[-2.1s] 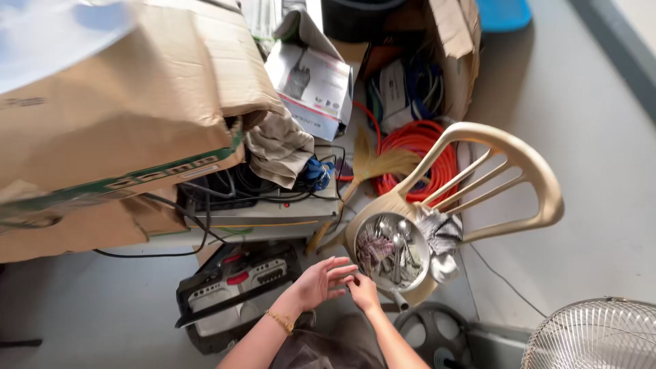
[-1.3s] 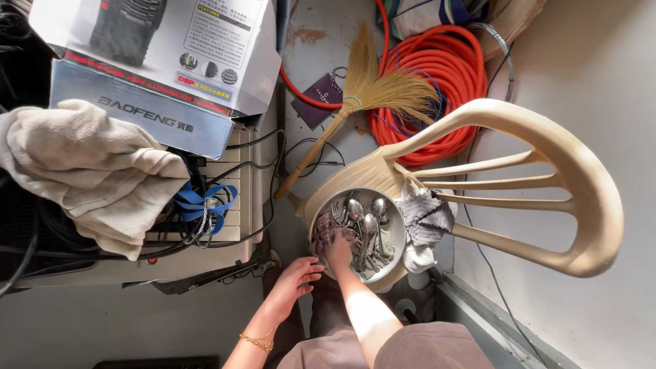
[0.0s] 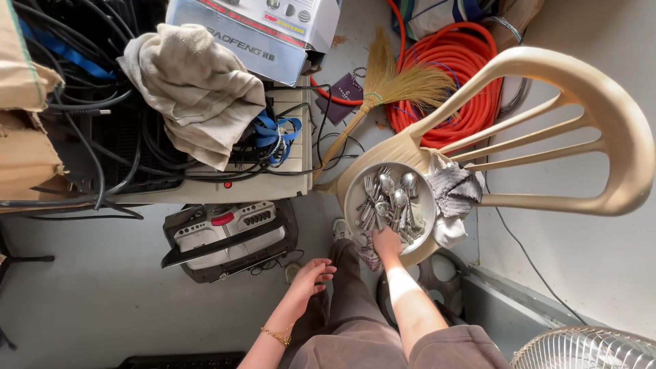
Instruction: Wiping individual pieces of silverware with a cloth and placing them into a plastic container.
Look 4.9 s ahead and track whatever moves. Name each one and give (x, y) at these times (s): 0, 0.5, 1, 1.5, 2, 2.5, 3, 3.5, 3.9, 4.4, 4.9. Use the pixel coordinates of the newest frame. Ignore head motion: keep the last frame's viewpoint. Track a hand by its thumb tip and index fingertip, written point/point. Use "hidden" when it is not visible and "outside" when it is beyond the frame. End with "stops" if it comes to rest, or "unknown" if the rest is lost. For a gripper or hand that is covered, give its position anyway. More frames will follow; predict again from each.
purple checked cloth: (371, 253) (400, 234) (408, 216) (358, 301) outside outside outside outside outside outside outside
metal spoon: hidden hidden hidden (339, 244) (253, 326) (262, 323) (278, 319) (168, 311) (133, 355) (227, 358) outside
left hand: (321, 265)/(330, 262) (320, 268)/(328, 262) (338, 262)/(346, 256) (326, 271)/(315, 240) (273, 320)/(288, 311) (268, 322)/(277, 317) (279, 323)/(286, 324) (195, 339)/(197, 318) outside/(186, 361) outside outside
right hand: (376, 231)/(380, 229) (373, 221)/(375, 224) (383, 211)/(385, 213) (366, 235)/(368, 233) (248, 337)/(235, 321) (260, 292)/(247, 322) (269, 275)/(265, 274) (230, 364)/(222, 339) (273, 315)/(286, 274) (258, 277)/(235, 263) outside

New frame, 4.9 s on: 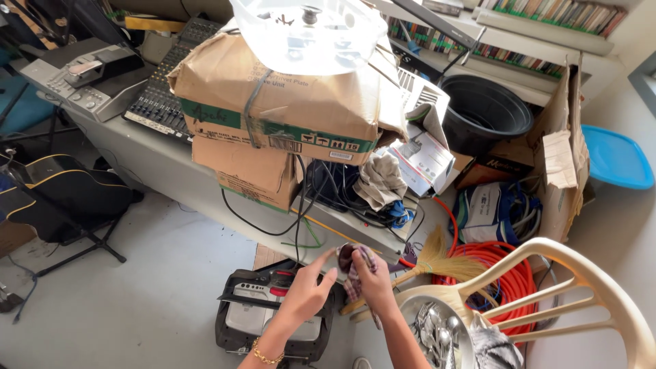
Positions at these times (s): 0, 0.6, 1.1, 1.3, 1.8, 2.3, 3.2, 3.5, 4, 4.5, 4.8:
purple checked cloth: (352, 269) (337, 264) (329, 13) (374, 94) outside (429, 352) (457, 307) (388, 296) (370, 274) (370, 270) (357, 293)
metal spoon: (348, 262) (291, 221) hidden hidden hidden hidden hidden hidden hidden hidden hidden
metal spoon: hidden hidden hidden hidden hidden hidden (430, 301) (381, 313) (361, 299) (380, 316) (354, 271)
left hand: (333, 273)/(335, 251) (253, 207)/(268, 183) (276, 250)/(282, 241) (287, 261)/(293, 254) (412, 316)/(417, 316) (428, 331)/(429, 331) (414, 314)/(422, 318) (379, 323)/(383, 323) (357, 314)/(362, 312) (360, 283)/(356, 297) (349, 265)/(347, 249)
right hand: (357, 252)/(347, 253) (346, 274)/(329, 267) (323, 4)/outside (379, 91)/(378, 79) outside (419, 350)/(409, 329) (448, 305)/(449, 295) (384, 287)/(394, 300) (372, 259)/(365, 270) (393, 247)/(368, 260) (362, 262)/(353, 254)

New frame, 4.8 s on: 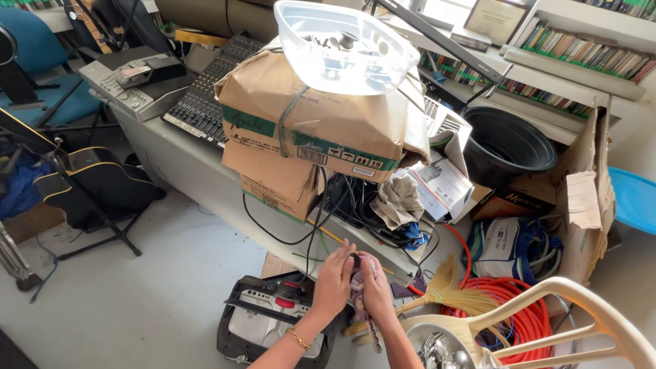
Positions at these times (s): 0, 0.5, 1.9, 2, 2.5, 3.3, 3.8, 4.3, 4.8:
purple checked cloth: (359, 290) (374, 296) (475, 332) outside outside (465, 358) (524, 309) (442, 270) (415, 268)
metal spoon: (358, 269) (335, 233) hidden hidden hidden hidden hidden hidden hidden
metal spoon: hidden hidden hidden hidden hidden hidden (489, 308) (430, 279) (400, 285)
left hand: (353, 260)/(353, 246) (303, 237)/(302, 214) (479, 278)/(483, 269) (474, 283)/(474, 272) (476, 347)/(479, 341) (450, 350)/(449, 346) (469, 318)/(474, 327) (426, 297)/(421, 286) (393, 295)/(387, 290)
right hand: (366, 261)/(359, 254) (370, 281)/(362, 283) (466, 353)/(472, 360) (478, 341)/(485, 346) outside (447, 351)/(449, 351) (509, 304)/(510, 295) (436, 270)/(437, 264) (425, 244)/(412, 258)

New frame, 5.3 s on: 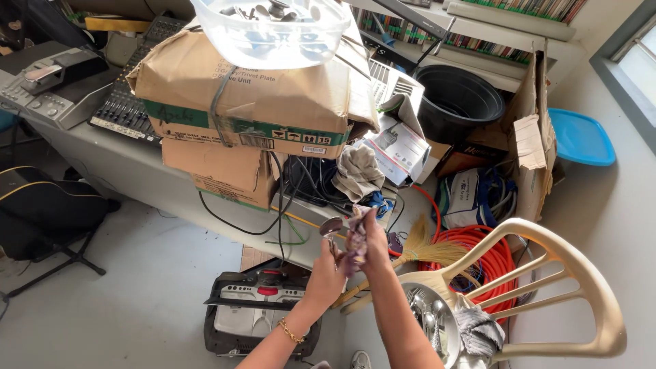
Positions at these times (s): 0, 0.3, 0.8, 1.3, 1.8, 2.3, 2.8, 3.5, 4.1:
purple checked cloth: (357, 238) (356, 246) (379, 230) (331, 19) (317, 209) (371, 221) (351, 226) (371, 183) (351, 117)
metal spoon: (359, 256) (367, 271) hidden hidden hidden hidden hidden hidden hidden
metal spoon: (331, 232) (348, 202) (296, 165) (277, 190) (326, 229) (360, 236) (338, 224) (308, 123) hidden
left hand: (349, 259)/(340, 250) (362, 220)/(340, 221) (319, 193)/(307, 192) (270, 205)/(283, 218) (325, 230)/(330, 246) (357, 245)/(357, 254) (334, 214)/(332, 219) (280, 185)/(274, 166) (305, 229)/(306, 219)
right hand: (377, 210)/(357, 222) (373, 203)/(353, 228) (371, 215)/(362, 210) outside (306, 207)/(325, 213) (388, 198)/(378, 206) (354, 208)/(344, 212) (363, 171)/(363, 170) (345, 106)/(352, 106)

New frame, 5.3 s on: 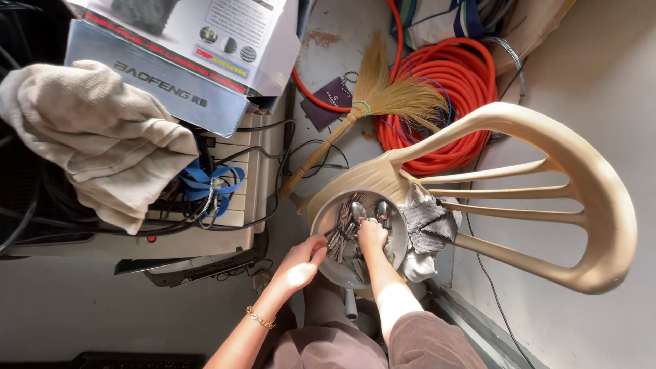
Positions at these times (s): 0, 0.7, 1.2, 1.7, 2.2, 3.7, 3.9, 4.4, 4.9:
purple checked cloth: (375, 231) (380, 244) (262, 291) (194, 283) (191, 265) hidden (128, 367) (368, 298) (385, 251)
metal spoon: hidden (385, 215) (244, 277) (205, 284) (192, 295) hidden hidden hidden hidden
left hand: (325, 250)/(327, 244) (307, 294)/(309, 280) (249, 279)/(261, 288) (216, 279)/(224, 276) (197, 311)/(214, 301) outside outside/(118, 368) (318, 321)/(326, 315) (316, 274)/(321, 273)
right hand: (361, 227)/(365, 227) (367, 228)/(370, 227) (263, 276)/(262, 262) (189, 278)/(183, 282) (196, 237)/(168, 221) unknown

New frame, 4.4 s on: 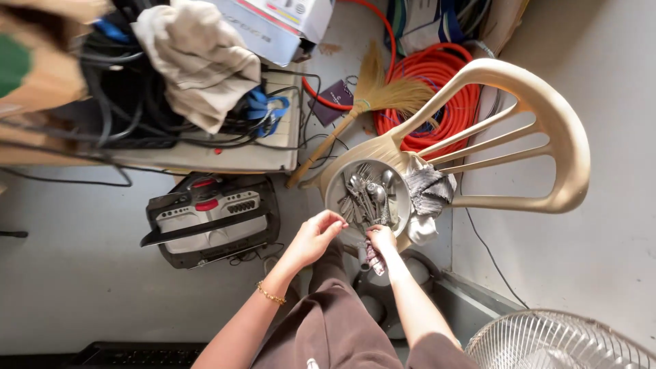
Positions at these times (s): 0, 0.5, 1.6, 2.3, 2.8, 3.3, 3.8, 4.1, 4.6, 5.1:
purple checked cloth: (375, 254) (388, 217) (311, 198) (206, 237) (149, 295) (167, 309) (234, 289) (38, 82) (164, 164) (367, 261)
metal spoon: hidden hidden (255, 180) (194, 237) (140, 234) (99, 292) (67, 318) hidden hidden hidden
left hand: (339, 226)/(345, 224) (334, 201)/(338, 204) (258, 200)/(275, 209) (186, 249)/(197, 241) (167, 243)/(194, 246) (43, 269)/(85, 276) outside (3, 302)/(33, 292) (129, 266)/(139, 263) (350, 251)/(348, 247)
right hand: (366, 233)/(366, 231) (380, 208)/(383, 210) (304, 179)/(301, 170) (155, 216)/(195, 227) (105, 236)/(119, 264) (129, 299)/(170, 306) (213, 279)/(205, 262) outside (110, 91)/(126, 107) (355, 239)/(352, 239)

